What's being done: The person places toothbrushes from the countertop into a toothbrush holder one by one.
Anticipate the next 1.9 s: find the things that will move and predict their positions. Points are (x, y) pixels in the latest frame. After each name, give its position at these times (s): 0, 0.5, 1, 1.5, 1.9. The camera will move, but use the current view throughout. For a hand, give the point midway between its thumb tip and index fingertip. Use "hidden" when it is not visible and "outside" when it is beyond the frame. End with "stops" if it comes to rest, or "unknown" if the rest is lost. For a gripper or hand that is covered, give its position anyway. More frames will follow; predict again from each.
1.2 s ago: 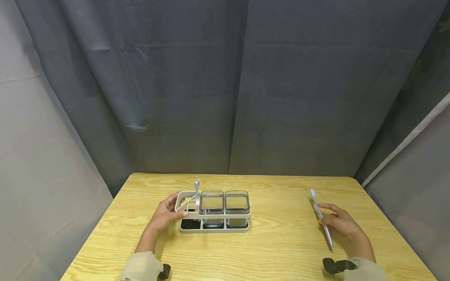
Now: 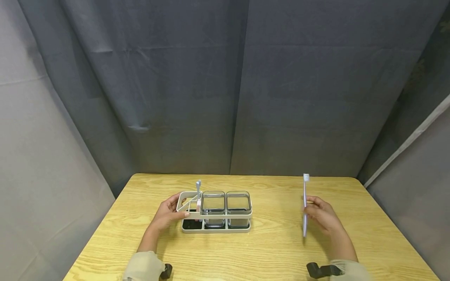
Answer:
lavender toothbrush: (305, 206) (293, 202) (278, 196) (266, 193) (254, 191)
right hand: (307, 203) (294, 195) (281, 191) (269, 187) (258, 187)

